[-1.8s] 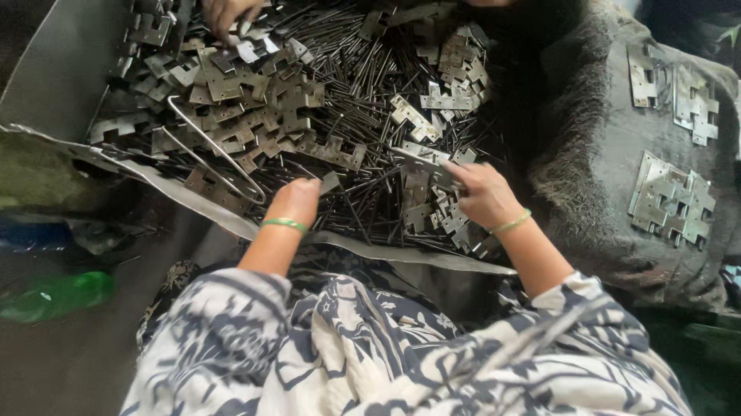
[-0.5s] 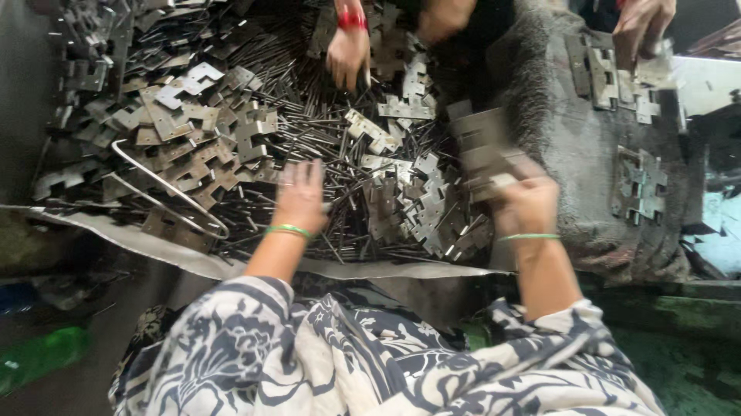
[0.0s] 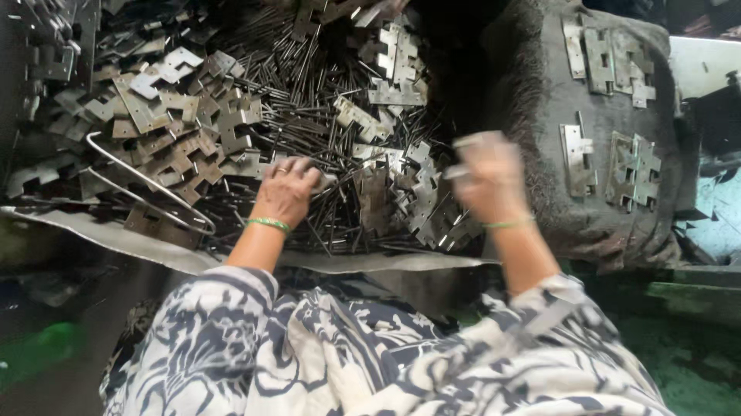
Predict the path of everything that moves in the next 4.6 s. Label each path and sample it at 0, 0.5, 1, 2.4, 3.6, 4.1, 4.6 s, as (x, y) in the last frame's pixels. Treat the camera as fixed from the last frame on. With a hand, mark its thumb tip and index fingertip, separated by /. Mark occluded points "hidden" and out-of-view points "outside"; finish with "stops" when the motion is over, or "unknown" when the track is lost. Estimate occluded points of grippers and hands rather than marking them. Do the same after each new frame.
notched metal hinge: (303, 177) (259, 168) (296, 192) (472, 149) (566, 166) (566, 166) hidden
notched metal hinge: hidden hidden hidden hidden (293, 189) (309, 214) (304, 235)
left hand: (301, 190)/(311, 179) (227, 199)/(224, 174) (294, 195)/(300, 186) (287, 203)/(278, 167) (248, 207)/(253, 190) (293, 215)/(301, 211) (305, 235)/(308, 236)
right hand: (461, 174)/(465, 156) (389, 196)/(373, 178) (424, 214)/(405, 204) (484, 180)/(487, 147) (404, 167)/(413, 143) (407, 176)/(405, 147) (423, 188)/(422, 158)

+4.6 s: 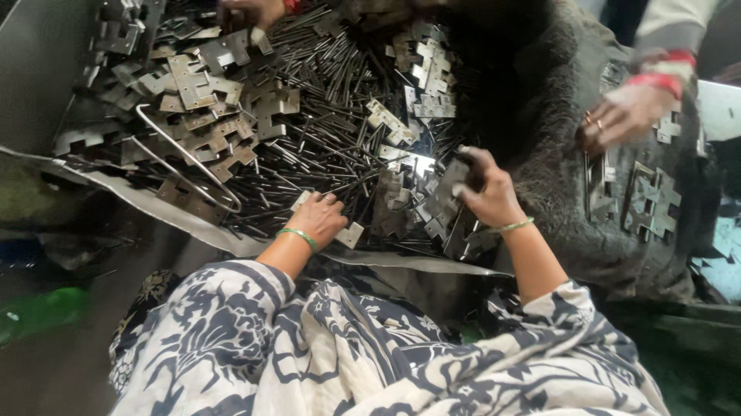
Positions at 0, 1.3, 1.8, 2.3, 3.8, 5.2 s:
notched metal hinge: (333, 224) (457, 194) (645, 166) (616, 191) stops
notched metal hinge: hidden hidden (290, 178) (358, 227) (313, 163) (623, 197)
left hand: (334, 225)/(337, 226) (239, 189)/(225, 177) (262, 203)/(257, 183) (339, 227)/(336, 213) (335, 162)/(340, 156) (291, 165)/(289, 148)
right hand: (459, 192)/(462, 163) (478, 208)/(469, 185) (616, 197)/(640, 165) (446, 214)/(459, 197) (471, 202)/(467, 189) (542, 201)/(549, 175)

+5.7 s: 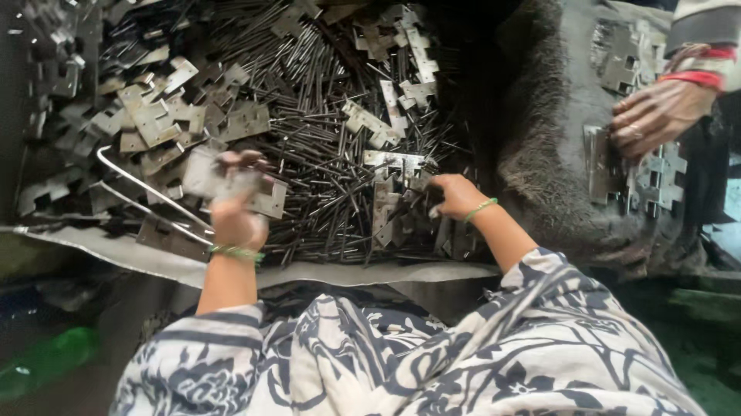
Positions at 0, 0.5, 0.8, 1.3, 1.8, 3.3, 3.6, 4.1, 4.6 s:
U-shaped metal rod: (150, 199) (150, 199) (150, 199) (150, 199) (150, 199) (95, 107) (126, 43) (135, 74) (150, 153)
notched metal hinge: (237, 185) (345, 183) (282, 191) (333, 235) (584, 128) hidden hidden hidden hidden
left hand: (280, 175)/(267, 166) (333, 194)/(338, 177) (284, 173)/(293, 167) (326, 219)/(354, 216) (272, 213)/(279, 195) (126, 307)/(135, 280) (134, 301)/(152, 275) (130, 294)/(147, 272) (124, 292)/(138, 273)
right hand: (435, 212)/(426, 186) (471, 175)/(469, 166) (436, 187)/(435, 161) (352, 262)/(337, 224) (563, 146)/(566, 135) (203, 128)/(180, 101) (214, 82)/(225, 53) (214, 91)/(221, 67) (267, 164)/(243, 113)

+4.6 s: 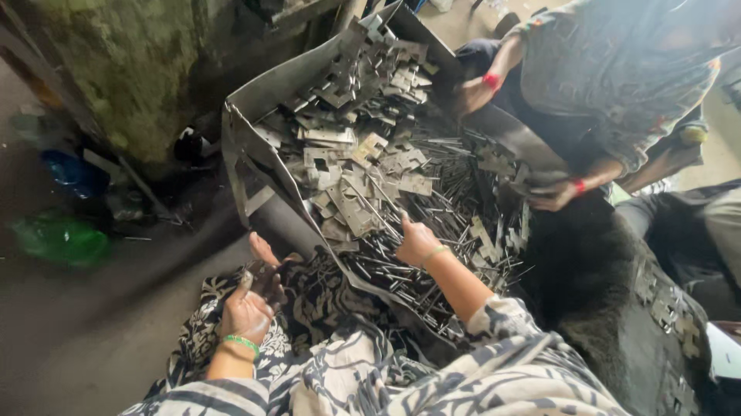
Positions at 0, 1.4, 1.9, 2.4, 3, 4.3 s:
U-shaped metal rod: (376, 206) (491, 286) (515, 308) (595, 285) (588, 274) (600, 277)
left hand: (246, 278)/(263, 269) (307, 261)/(303, 247) (424, 280)/(426, 256) (415, 277)/(414, 259) (410, 281)/(408, 264) (411, 283)/(412, 271)
right hand: (405, 251)/(408, 210) (492, 329)/(499, 290) (503, 374)/(515, 331) (564, 327)/(562, 309) (488, 291)/(492, 283) (522, 275)/(530, 265)

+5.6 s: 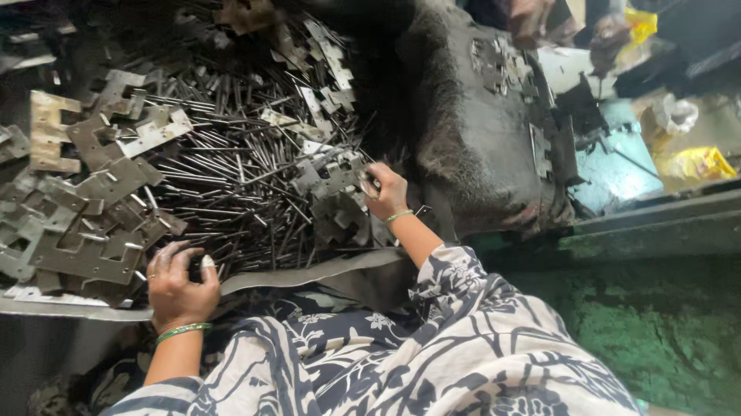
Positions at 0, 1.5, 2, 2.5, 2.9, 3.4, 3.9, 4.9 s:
bunch of metal hinge plates: (338, 179) (258, 133) hidden hidden hidden hidden hidden hidden
notched metal hinge: hidden hidden hidden hidden (160, 233) (172, 242) (191, 226) (247, 248)
left hand: (204, 260)/(197, 251) (202, 252)/(195, 243) (206, 251)/(199, 237) (147, 237)/(109, 223) (163, 258)/(161, 230) (167, 251)/(126, 234) (197, 227)/(199, 218) (274, 230)/(277, 219)
right hand: (361, 180)/(362, 172) (254, 129)/(254, 115) (93, 182)/outside (371, 216)/(354, 190) (331, 235)/(318, 209) (338, 242)/(322, 214) (345, 193)/(344, 184) (305, 255)/(284, 221)

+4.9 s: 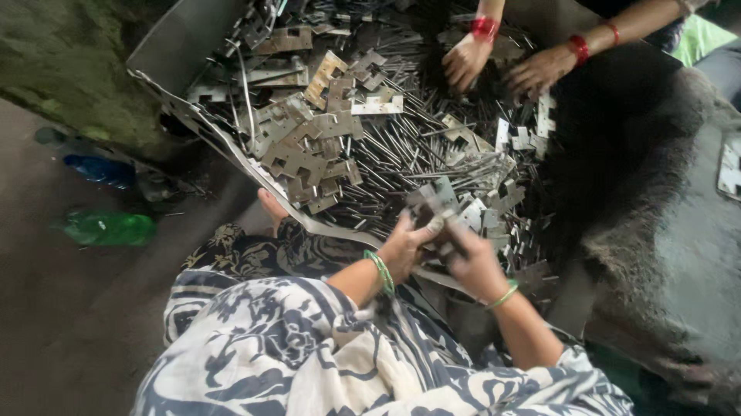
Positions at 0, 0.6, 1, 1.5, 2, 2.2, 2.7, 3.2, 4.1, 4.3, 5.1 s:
notched metal hinge: (431, 210) (681, 224) (689, 248) (689, 248) (689, 248) (689, 248) hidden hidden hidden hidden hidden
notched metal hinge: hidden (335, 161) (393, 152) (373, 209) (386, 198) (420, 227) (629, 200) (690, 250) stops
notched metal hinge plate: hidden hidden hidden (487, 219) (511, 226) (455, 224) hidden hidden hidden hidden hidden
notched metal hinge plate: hidden hidden hidden hidden hidden hidden hidden (352, 173) (407, 201) (412, 175) hidden
notched metal hinge: hidden hidden hidden hidden hidden hidden hidden hidden (534, 210) (542, 216) (520, 217)
left hand: (432, 218)/(437, 211) (324, 175)/(319, 157) (348, 154)/(348, 139) (367, 210)/(376, 201) (404, 189)/(410, 191) (420, 218)/(434, 210) (328, 191)/(327, 183) (351, 175)/(358, 167) (401, 200)/(409, 190) (419, 183)/(417, 167) (350, 170)/(346, 156)
right hand: (445, 252)/(443, 215) (641, 241)/(657, 219) (459, 262)/(464, 228) (524, 220)/(516, 212) (517, 228)/(517, 202) (455, 247)/(470, 197) (614, 232)/(628, 206) (522, 204)/(535, 181) (536, 227)/(545, 209) (548, 213)/(551, 209) (534, 240)/(531, 210)

